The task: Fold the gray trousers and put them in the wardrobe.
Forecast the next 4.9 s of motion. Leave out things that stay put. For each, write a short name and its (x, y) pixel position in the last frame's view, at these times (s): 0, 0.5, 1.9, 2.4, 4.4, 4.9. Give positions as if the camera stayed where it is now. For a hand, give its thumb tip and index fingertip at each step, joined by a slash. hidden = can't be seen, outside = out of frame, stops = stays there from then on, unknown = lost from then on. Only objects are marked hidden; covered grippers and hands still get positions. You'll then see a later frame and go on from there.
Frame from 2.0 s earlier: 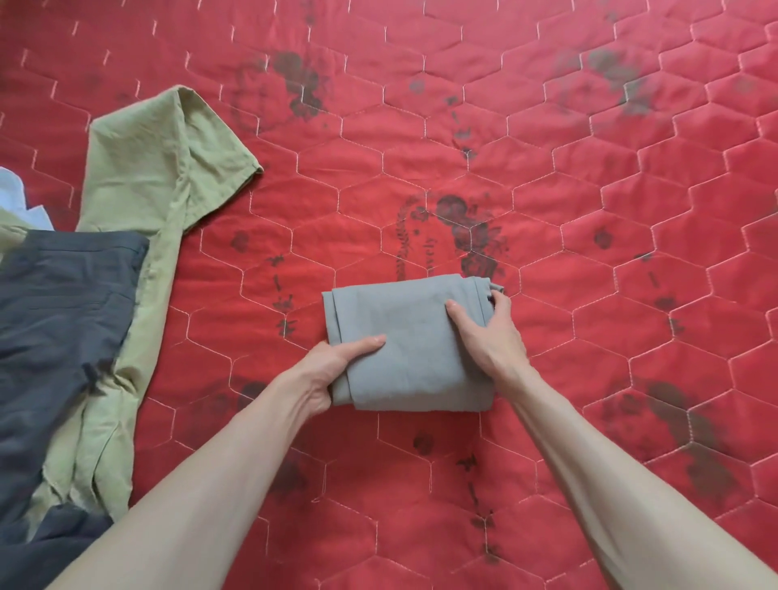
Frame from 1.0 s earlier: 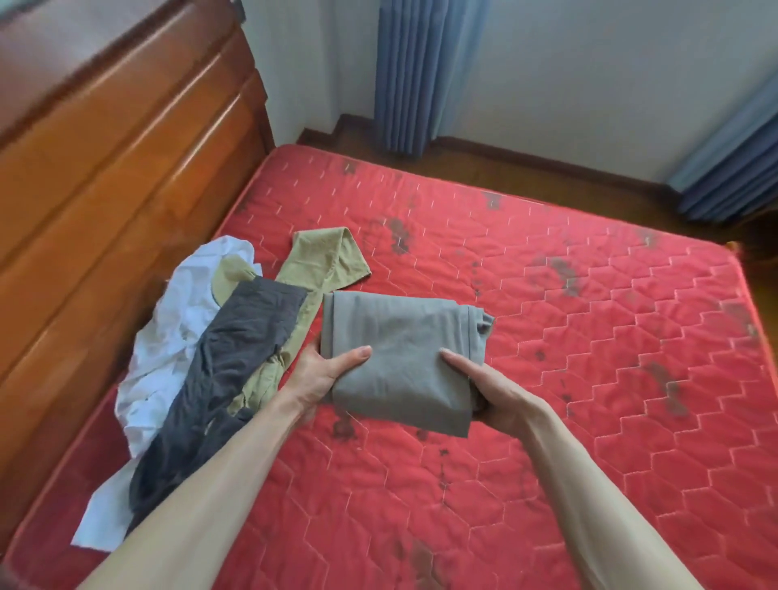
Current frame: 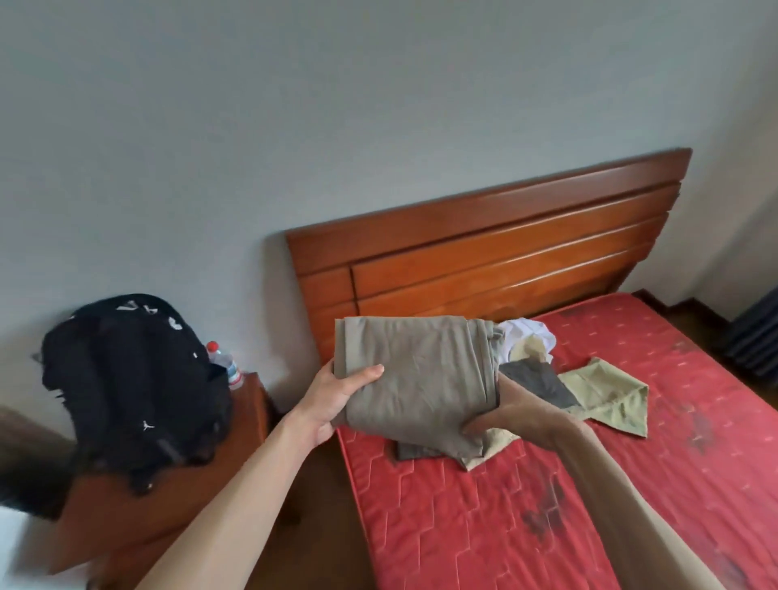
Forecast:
light gray folded trousers: (417, 382) (232, 355) outside outside outside outside
left hand: (386, 372)/(371, 360) (190, 355)/(188, 347) outside outside outside unknown
right hand: (469, 442)/(457, 380) (273, 388)/(288, 331) outside outside outside outside

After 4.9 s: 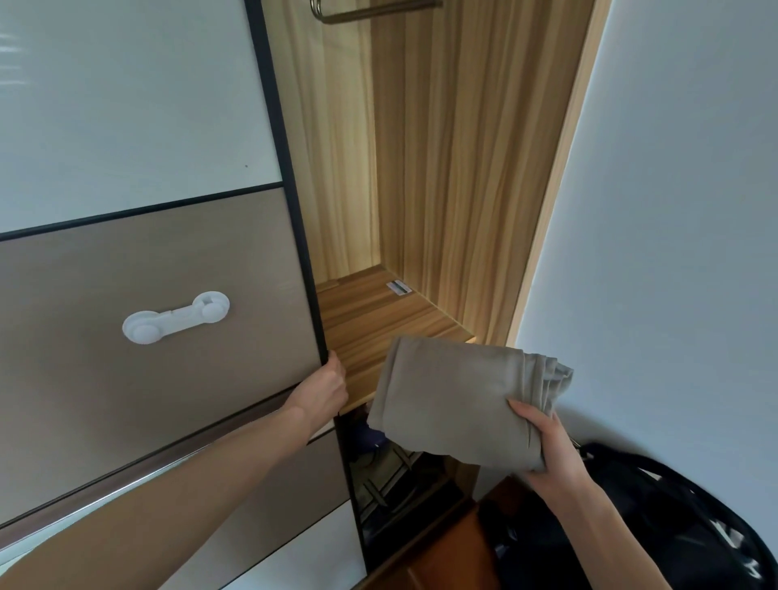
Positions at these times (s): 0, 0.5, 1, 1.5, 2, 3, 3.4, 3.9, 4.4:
light gray folded trousers: (466, 403) (451, 410) (398, 417) (351, 429) (321, 426) (302, 369) (298, 380) (302, 384) (295, 381)
sliding wardrobe door: (138, 335) (101, 344) outside outside outside (13, 543) stops
right hand: (507, 404)/(510, 388) (492, 411)/(498, 393) (433, 412)/(441, 396) (384, 423)/(394, 405) (352, 416)/(362, 394) (327, 345)/(336, 340) (328, 346)/(344, 349) (321, 362)/(328, 343) (314, 374)/(321, 356)

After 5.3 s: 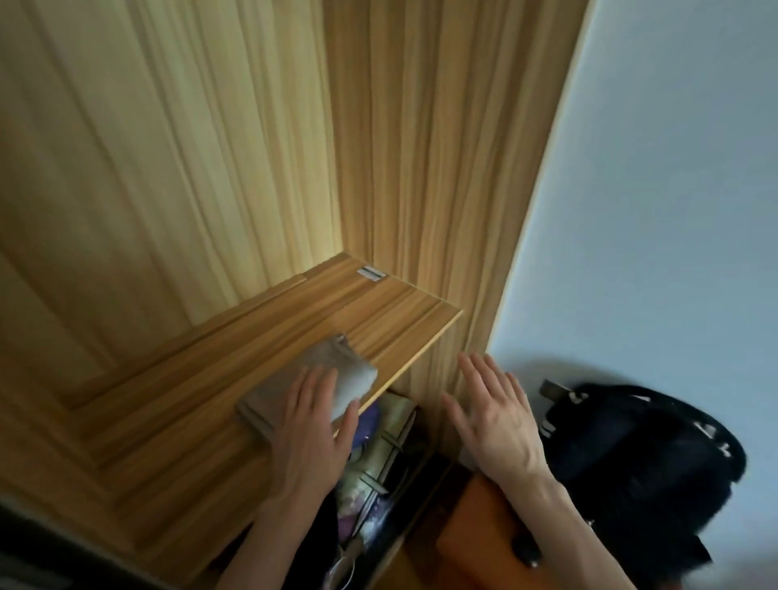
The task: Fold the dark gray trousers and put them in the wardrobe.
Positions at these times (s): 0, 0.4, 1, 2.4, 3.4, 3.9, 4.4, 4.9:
left hand: (357, 400)/(336, 376) (548, 483)/(526, 430) unknown
right hand: (447, 395)/(464, 356) (707, 548)/(753, 502) unknown

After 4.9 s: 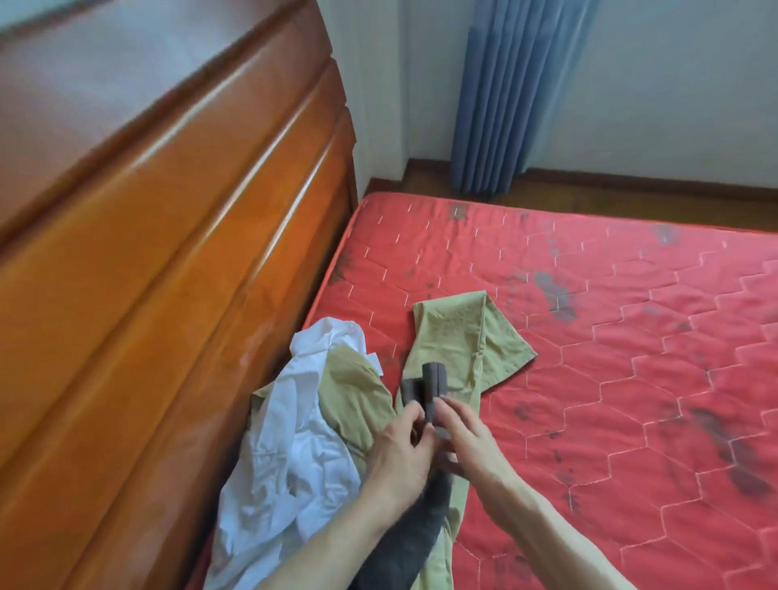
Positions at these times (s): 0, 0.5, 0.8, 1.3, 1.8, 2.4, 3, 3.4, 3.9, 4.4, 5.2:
dark gray trousers: (419, 511) (743, 447) hidden hidden hidden hidden hidden hidden hidden hidden hidden
left hand: (427, 424)/(427, 434) outside unknown
right hand: (434, 404)/(434, 396) (776, 391)/(717, 427) unknown

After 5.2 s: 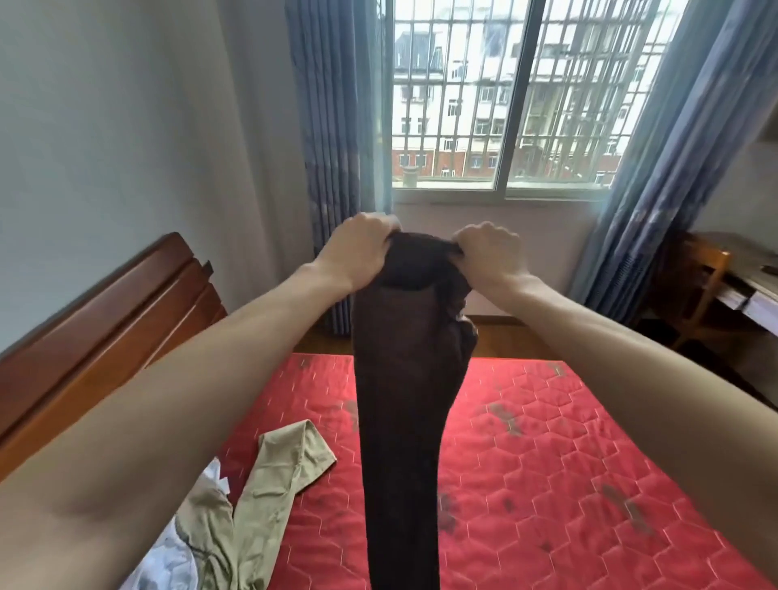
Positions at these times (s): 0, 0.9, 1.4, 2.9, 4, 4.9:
dark gray trousers: (405, 395) (406, 475) (412, 576) outside outside outside
left hand: (386, 236)/(394, 236) (386, 551)/(394, 541) outside outside outside outside
right hand: (451, 247)/(458, 254) (460, 557)/(447, 549) outside outside outside outside

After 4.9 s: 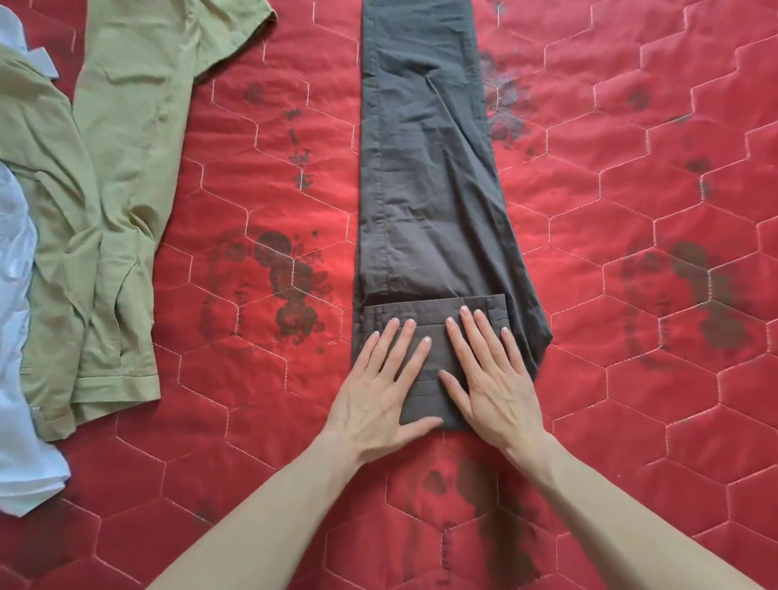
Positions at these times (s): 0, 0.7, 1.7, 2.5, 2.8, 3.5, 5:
dark gray trousers: (438, 237) (438, 237) (433, 279) (424, 264) (423, 258) (423, 258) (419, 272)
left hand: (436, 415)/(421, 338) (402, 394)/(420, 347) (370, 393)/(377, 385) (355, 377)/(364, 344) (368, 387)/(350, 326) (391, 427)/(411, 346) (352, 323)/(344, 298)
right hand: (447, 369)/(459, 321) (483, 435)/(458, 365) (545, 415)/(557, 420) (519, 338)/(520, 342) (480, 372)/(491, 326) (505, 440)/(475, 351) (516, 276)/(505, 305)

